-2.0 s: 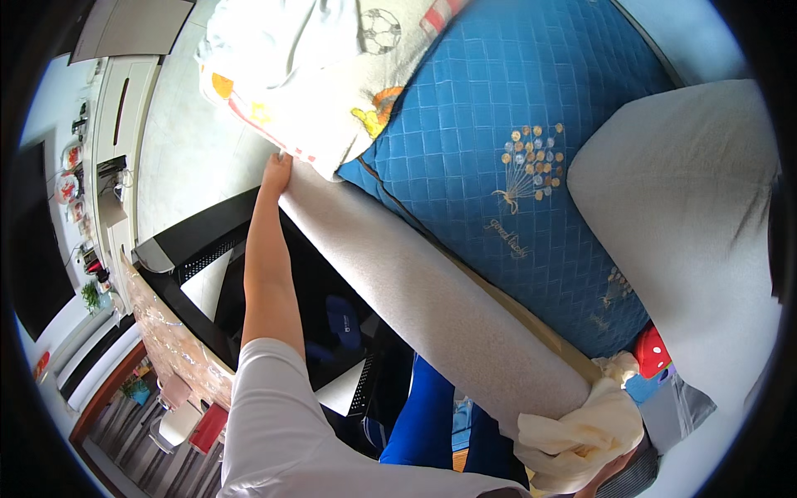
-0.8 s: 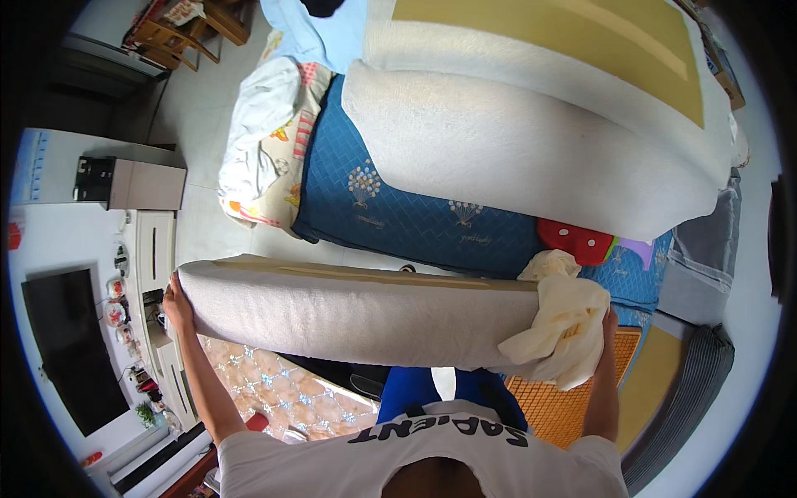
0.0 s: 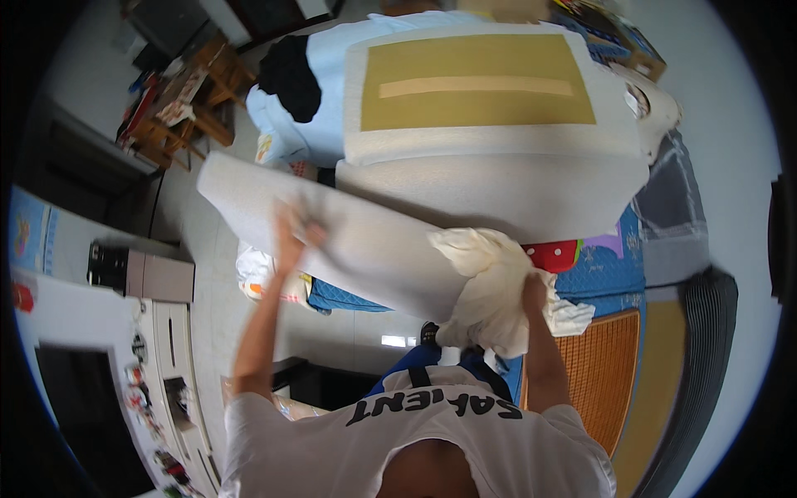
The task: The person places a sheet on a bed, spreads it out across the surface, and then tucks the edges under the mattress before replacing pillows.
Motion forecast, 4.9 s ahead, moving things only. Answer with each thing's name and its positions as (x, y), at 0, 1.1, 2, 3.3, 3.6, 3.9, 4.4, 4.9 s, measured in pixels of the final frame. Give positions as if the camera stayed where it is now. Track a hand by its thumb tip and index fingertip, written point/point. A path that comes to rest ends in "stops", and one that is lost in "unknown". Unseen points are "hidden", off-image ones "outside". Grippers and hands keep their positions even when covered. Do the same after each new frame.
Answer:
long light grey sofa cushion: (349, 243) (370, 249) (467, 413) stops
cream sheet: (489, 289) (598, 344) (644, 474) outside outside outside outside outside
left hand: (316, 228)/(292, 197) (386, 270)/(368, 240) (667, 459)/(663, 459) (600, 416)/(615, 400) (585, 434)/(591, 423) (615, 377)/(617, 371) (714, 429)/(720, 417) outside
right hand: (536, 275)/(538, 281) (710, 368)/(708, 350) (689, 465)/(685, 460) unknown

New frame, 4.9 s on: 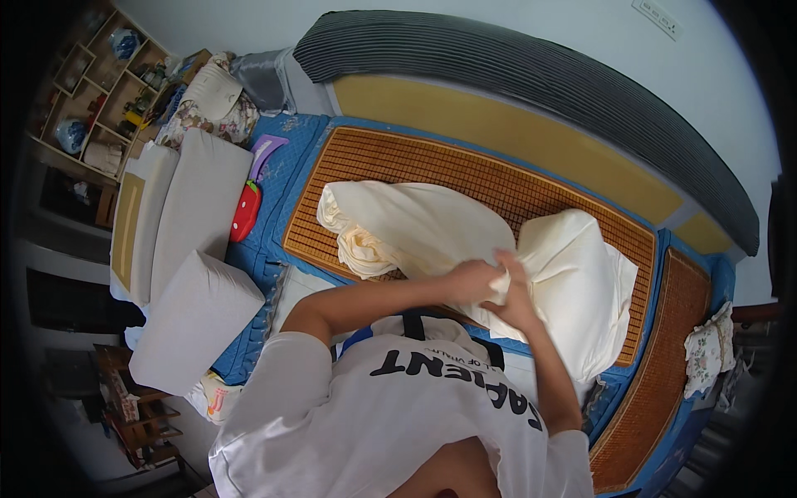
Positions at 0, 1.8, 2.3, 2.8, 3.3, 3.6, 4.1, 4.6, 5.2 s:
cream sheet: (479, 249) (525, 252) (472, 282) (472, 262) (524, 72) (410, 41) (339, 140) (345, 166) (379, 168)
left hand: (491, 291)/(494, 282) (352, 253)/(367, 239) (251, 329)/(249, 325) (334, 129)/(345, 131) unknown
right hand: (486, 301)/(499, 256) (686, 337)/(689, 334) (577, 422)/(577, 425) (675, 264)/(673, 263) unknown

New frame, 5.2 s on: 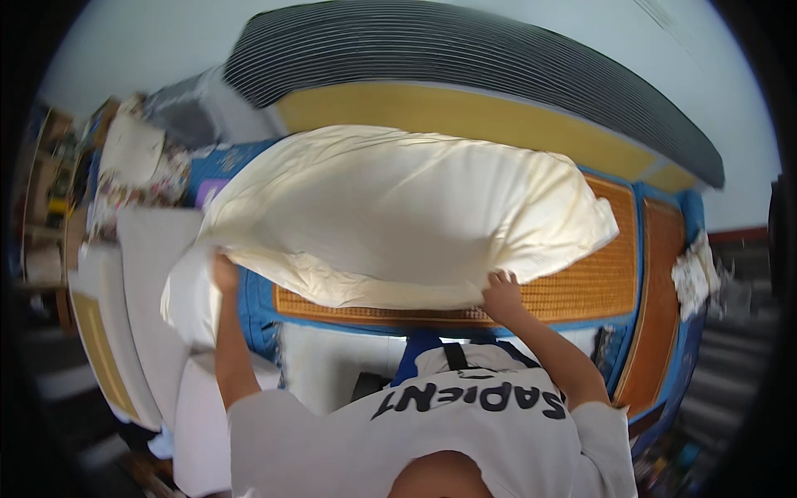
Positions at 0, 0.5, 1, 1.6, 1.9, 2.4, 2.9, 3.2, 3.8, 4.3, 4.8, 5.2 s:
cream sheet: (386, 214) (495, 213) (573, 226) (615, 241) (608, 242) (662, 268) (652, 271) (630, 264) (678, 284) (657, 283) (664, 286) (653, 280)
left hand: (238, 257)/(232, 251) (516, 287)/(506, 265) (564, 260)/(552, 255) (606, 266)/(613, 261) (602, 254)/(607, 249) (630, 290)/(625, 276) (637, 287)/(626, 272) (654, 286)/(648, 285) (712, 300)/(708, 289) (669, 315)/(667, 314) (669, 318)/(665, 312) (663, 299)/(662, 294)
right hand: (487, 307)/(494, 300) (475, 271)/(478, 264) (588, 276)/(586, 269) (638, 248)/(627, 228) (644, 260)/(640, 247) (676, 265)/(675, 253) (675, 330)/(676, 309) (680, 302)/(676, 298) (675, 288)/(660, 290) (719, 253)/(717, 246) (726, 258)/(723, 248) (694, 322)/(690, 324)

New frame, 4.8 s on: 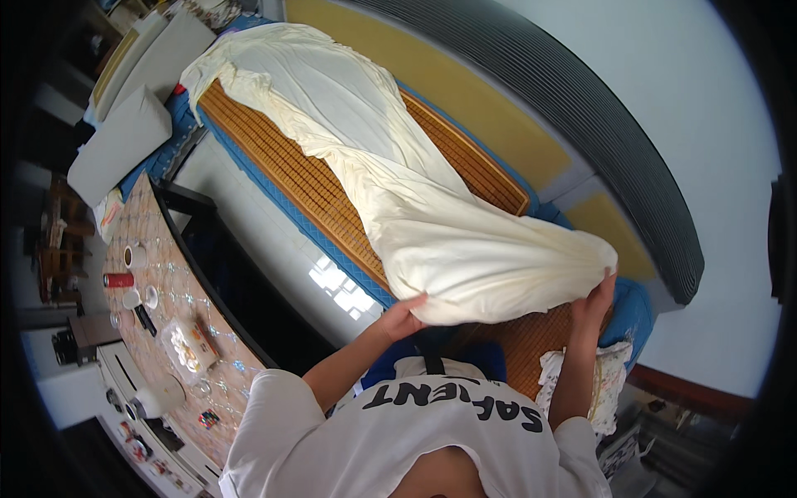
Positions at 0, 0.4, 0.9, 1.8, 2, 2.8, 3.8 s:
cream sheet: (392, 181) (402, 188) (417, 196) (451, 217) (482, 221) (453, 196) (563, 245)
left hand: (423, 294)/(433, 292) (462, 298)/(471, 298) (490, 310)/(490, 306) (394, 354)/(390, 352) (407, 345)/(404, 338) (410, 356)/(402, 358) (543, 302)/(545, 290)
right hand: (599, 270)/(599, 251) (492, 373)/(482, 368) (514, 286)/(497, 296) (637, 260)/(634, 252) (663, 256)/(659, 249) (616, 269)/(624, 266) (638, 274)/(640, 266)

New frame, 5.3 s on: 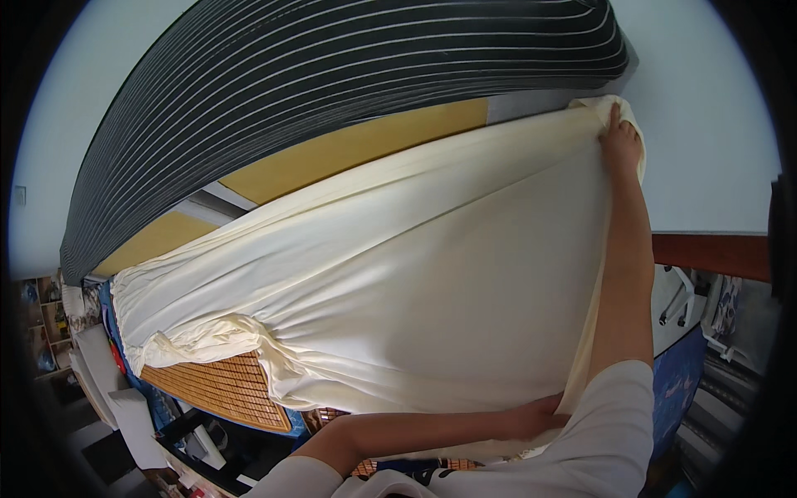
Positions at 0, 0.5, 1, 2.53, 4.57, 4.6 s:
cream sheet: (386, 274) (374, 285) (310, 311) (313, 320) (239, 365) (239, 363)
floral ruffled pillow: (469, 416) (469, 416) (469, 416) (518, 459) outside outside
left hand: (565, 418)/(577, 392) (555, 368)/(567, 332) (328, 361)/(307, 347) (336, 449)/(338, 438) (328, 465)/(324, 431) (334, 463)/(332, 430)
right hand: (605, 134)/(614, 104) (582, 158)/(599, 144) (565, 242)/(560, 217) (556, 464)/(573, 451) (333, 455)/(331, 439) (337, 453)/(335, 438)

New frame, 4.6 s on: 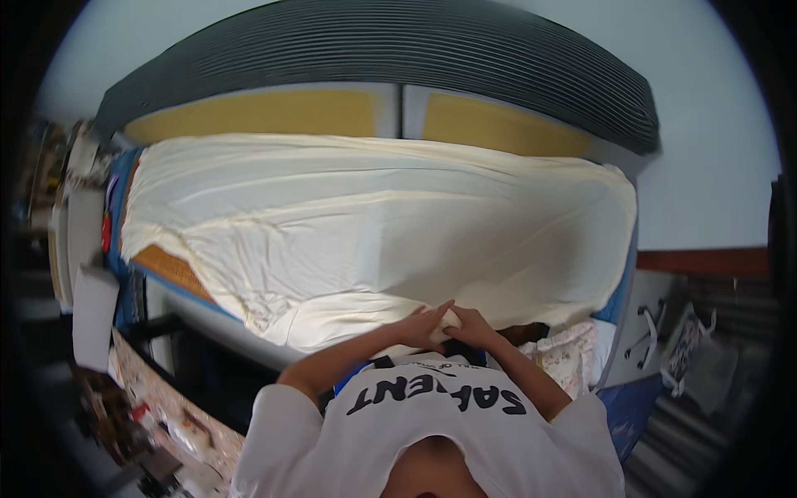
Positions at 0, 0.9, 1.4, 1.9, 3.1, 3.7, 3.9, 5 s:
cream sheet: (380, 230) (405, 232) (406, 210) (418, 231) (399, 228) (402, 222) (404, 222) (421, 213)
left hand: (435, 346)/(449, 308) (431, 326)/(438, 314) (288, 163)/(284, 143) (275, 276)/(292, 268) (350, 300)/(363, 286) (353, 297)/(366, 281) (356, 297)/(368, 283) (424, 238)/(421, 200)
right hand: (449, 330)/(448, 318) (638, 293)/(642, 293) (663, 230)/(661, 224) (676, 301)/(678, 287) (633, 312)/(637, 307) (638, 306)/(639, 302) (638, 309)/(640, 303) (503, 181)/(502, 168)

